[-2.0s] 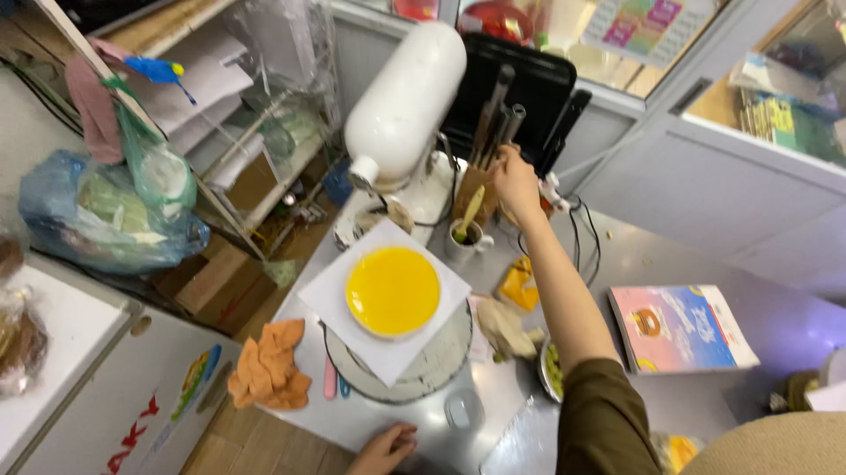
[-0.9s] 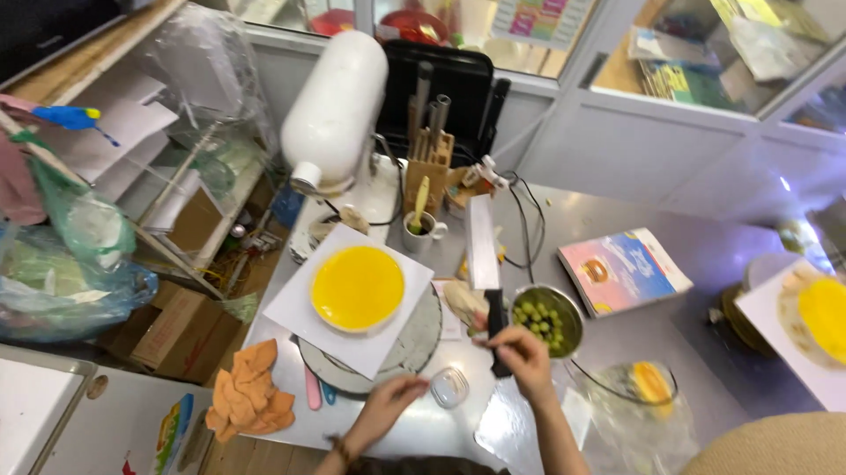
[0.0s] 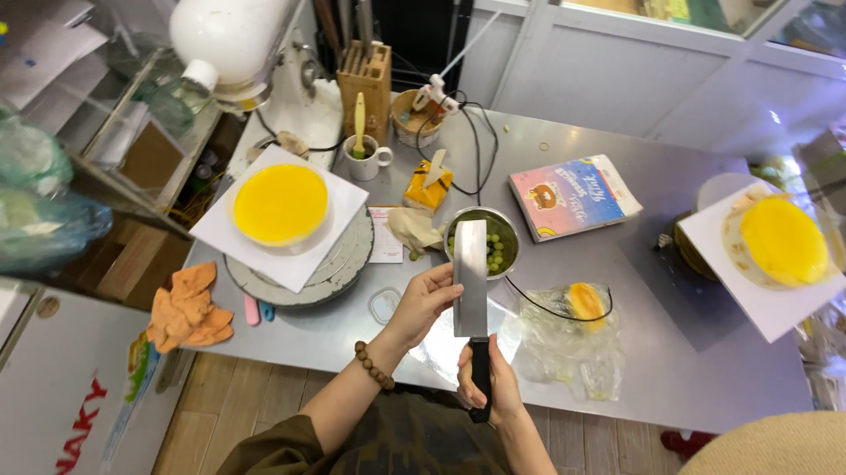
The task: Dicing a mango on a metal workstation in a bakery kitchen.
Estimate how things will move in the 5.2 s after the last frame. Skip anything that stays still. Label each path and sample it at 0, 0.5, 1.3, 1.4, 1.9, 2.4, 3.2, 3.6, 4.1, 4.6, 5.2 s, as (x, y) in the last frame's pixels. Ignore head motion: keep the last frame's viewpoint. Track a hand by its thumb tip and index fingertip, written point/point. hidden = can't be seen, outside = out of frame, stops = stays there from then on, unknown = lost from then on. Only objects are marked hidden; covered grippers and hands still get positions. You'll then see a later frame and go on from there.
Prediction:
black-handled cleaver knife: (473, 314) (544, 314) (468, 272) (460, 273) (489, 297) (476, 284) (500, 305) (571, 303) (537, 344) (546, 295) (569, 274)
beige paper tissue: (414, 230) (414, 230) (480, 305) (474, 305) (432, 213) (493, 318) (415, 197) (503, 327) (504, 381) (513, 343) (467, 319)
left hand: (459, 292)/(472, 266) (427, 275)/(428, 262) (481, 308)/(492, 293) (480, 300)/(485, 287) (413, 203)/(423, 190) (499, 331)/(496, 324) (423, 199)/(430, 187) (522, 347)/(507, 366) (506, 384)/(495, 415) (519, 360)/(498, 362) (465, 337)/(482, 308)
right hand: (500, 334)/(461, 362) (526, 355)/(524, 348) (468, 335)/(465, 335) (462, 336)/(458, 329) (482, 348)/(479, 341) (484, 348)/(486, 340) (498, 352)/(489, 344) (523, 328)/(511, 318) (521, 365)/(515, 364) (543, 310)/(542, 316) (520, 316)/(516, 319)

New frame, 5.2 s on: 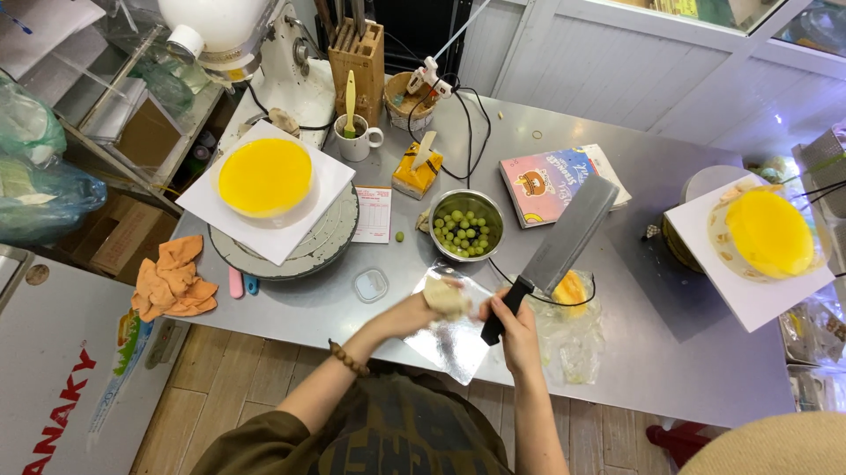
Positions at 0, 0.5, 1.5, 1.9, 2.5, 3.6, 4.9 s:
black-handled cleaver knife: (549, 257) (487, 280) (458, 309) (466, 289) (456, 313) (464, 331) (275, 273)
beige paper tissue: (446, 298) (472, 267) (444, 207) (471, 290) (389, 183) (381, 190) (381, 190)
orange cloth: (173, 281) (173, 281) (173, 281) (173, 281) (173, 281) (173, 281) (193, 260)
left hand: (443, 315)/(462, 288) (468, 288)/(491, 273) (457, 224)/(454, 207) (477, 309)/(473, 287) (403, 190)/(392, 186) (465, 262)/(459, 233) (198, 280)/(204, 274)
right hand: (497, 296)/(493, 300) (489, 317)/(468, 346) (459, 342)/(450, 373) (465, 326)/(451, 353) (457, 350)/(447, 378) (466, 363)/(458, 390) (278, 316)/(273, 310)

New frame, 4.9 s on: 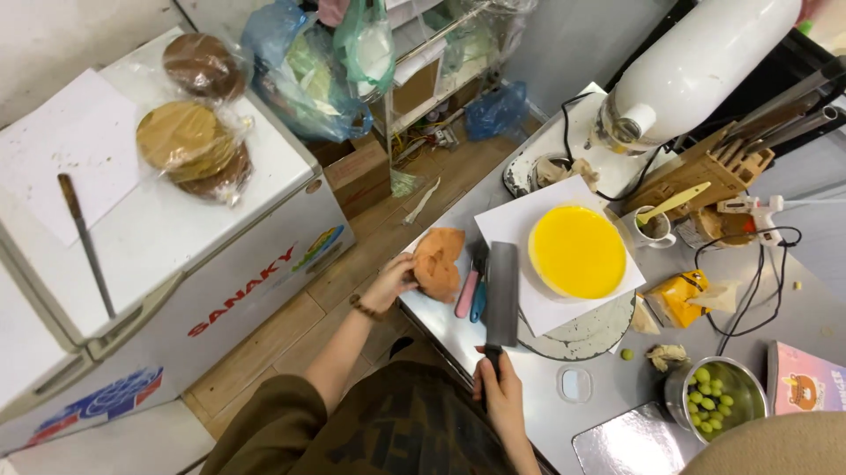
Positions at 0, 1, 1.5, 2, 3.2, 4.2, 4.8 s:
black-handled cleaver knife: (500, 321) (464, 303) (627, 407) (691, 439) (662, 383) outside (625, 431)
beige paper tissue: (644, 317) (644, 317) (644, 317) (611, 262) (708, 350) (602, 249) (602, 249)
orange cloth: (439, 261) (416, 240) (438, 236) (440, 243) stops
square silver foil board: (629, 446) (629, 446) (629, 446) (629, 446) (629, 446) (629, 446) (629, 412)
left hand: (412, 263)/(417, 258) (422, 239)/(422, 228) (439, 275)/(452, 225) (622, 276)/(623, 263) (691, 357)/(690, 346) (610, 333)/(594, 331) (558, 432)/(595, 404)
right hand: (485, 362)/(477, 349) (451, 347)/(454, 354) (591, 412)/(574, 402) (658, 445)/(636, 435) (645, 406)/(626, 414) outside (621, 467)/(648, 453)

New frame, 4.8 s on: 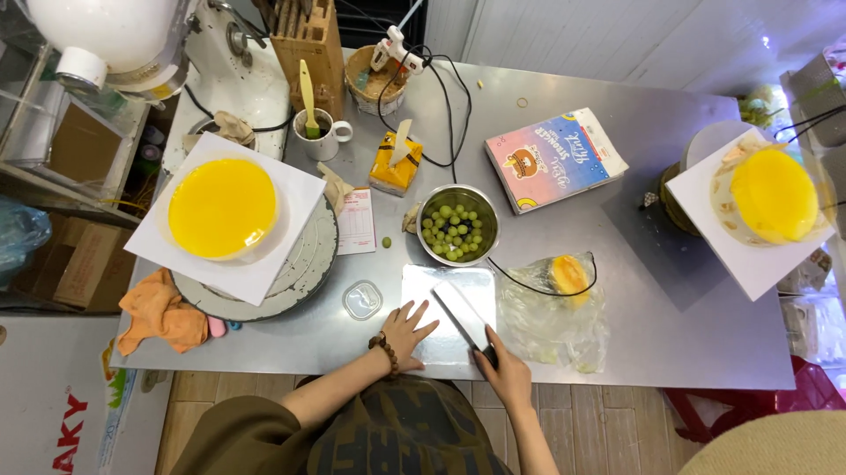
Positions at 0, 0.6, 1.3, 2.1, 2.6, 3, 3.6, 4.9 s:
black-handled cleaver knife: (465, 325) (534, 340) (662, 304) (669, 324) (662, 317) (664, 326) (668, 339) (433, 352)
clear plastic bag: (555, 314) (555, 314) (573, 283) (571, 300) (562, 298) (552, 328) (555, 351) (617, 372)
yellow mango piece: (568, 274) (568, 274) (567, 293) (566, 311) (555, 319) (534, 348) (604, 336) (448, 279)
left hand: (422, 368)/(437, 320) (436, 340)/(447, 313) (590, 301)/(583, 306) (594, 324)/(586, 311) (575, 324)/(560, 321) (565, 349)/(549, 338) (606, 355)/(612, 312) (434, 282)/(437, 251)
right hand: (478, 357)/(491, 328) (526, 360)/(550, 340) (620, 322)/(676, 319) (620, 340)/(674, 340) (614, 335)/(664, 332) (615, 342)/(663, 336) (624, 346)/(663, 348) (445, 370)/(475, 321)

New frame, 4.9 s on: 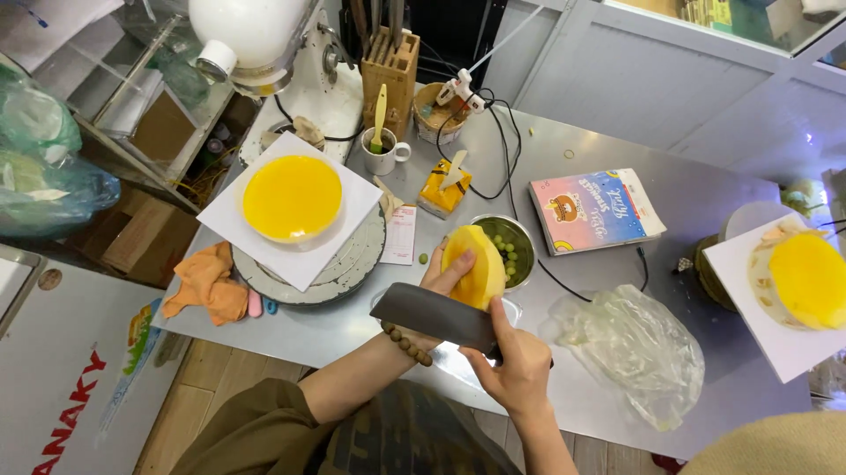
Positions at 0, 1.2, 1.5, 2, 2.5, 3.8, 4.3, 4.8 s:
black-handled cleaver knife: (456, 323) (454, 350) (453, 353) (463, 367) (470, 356) (479, 366) (485, 350) (456, 356)
yellow mango piece: (473, 267) (470, 280) (470, 284) (470, 297) (469, 308) (461, 345) (440, 343) (465, 295)
left hand: (465, 257)/(467, 237) (477, 294)/(467, 238) (478, 306)/(473, 245) (477, 330)/(478, 259) (477, 338)/(477, 269) (457, 369)/(488, 309) (433, 358)/(477, 306) (455, 283)/(477, 284)
right hand: (465, 344)/(499, 297) (471, 372)/(500, 312) (477, 377)/(494, 328) (486, 387)/(501, 321) (485, 385)/(498, 328) (504, 388)/(506, 319) (514, 380)/(497, 329) (468, 370)/(495, 309)

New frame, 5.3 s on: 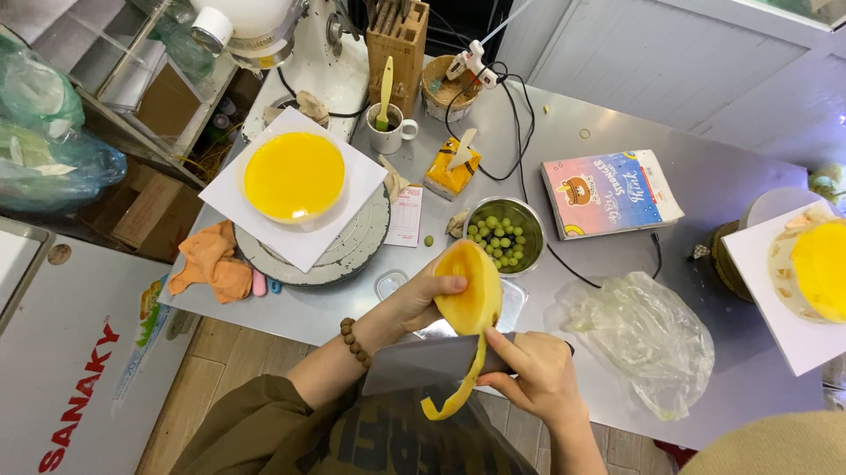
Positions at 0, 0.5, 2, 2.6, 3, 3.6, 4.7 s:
black-handled cleaver knife: (452, 362) (447, 380) (459, 324) (484, 326) (486, 341) (492, 353) (441, 389)
yellow mango piece: (468, 288) (462, 300) (479, 281) (484, 299) (477, 308) (465, 319) (459, 321)
left hand: (463, 287)/(478, 256) (460, 315)/(477, 263) (473, 294)/(489, 254) (486, 316)/(504, 266) (477, 330)/(502, 277) (459, 346)/(491, 291) (442, 321)/(479, 291)
right hand: (473, 377)/(486, 329) (477, 396)/(480, 344) (482, 346)/(504, 301) (508, 352)/(522, 313) (509, 361)/(519, 308) (513, 366)/(513, 316) (471, 396)/(484, 339)

